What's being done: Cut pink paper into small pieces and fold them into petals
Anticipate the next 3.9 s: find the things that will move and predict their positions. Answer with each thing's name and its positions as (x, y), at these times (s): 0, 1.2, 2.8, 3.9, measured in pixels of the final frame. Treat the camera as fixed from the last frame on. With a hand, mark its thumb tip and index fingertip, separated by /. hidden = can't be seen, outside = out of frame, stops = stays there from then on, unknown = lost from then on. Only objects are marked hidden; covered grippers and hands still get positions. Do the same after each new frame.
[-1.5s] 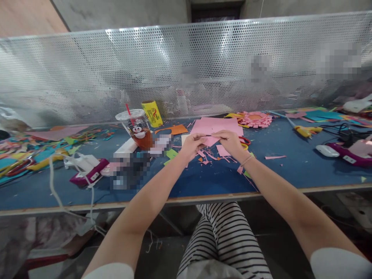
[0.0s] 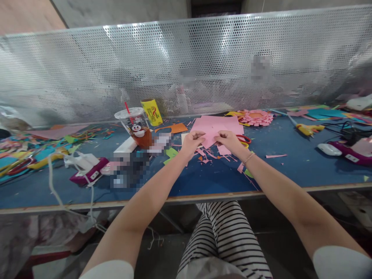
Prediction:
left hand: (207, 140)/(205, 134) (208, 140)/(205, 139) (213, 144)/(209, 137) (214, 140)/(213, 140)
right hand: (214, 139)/(218, 141) (217, 136)/(214, 137) (213, 139)/(213, 131) (215, 133)/(216, 136)

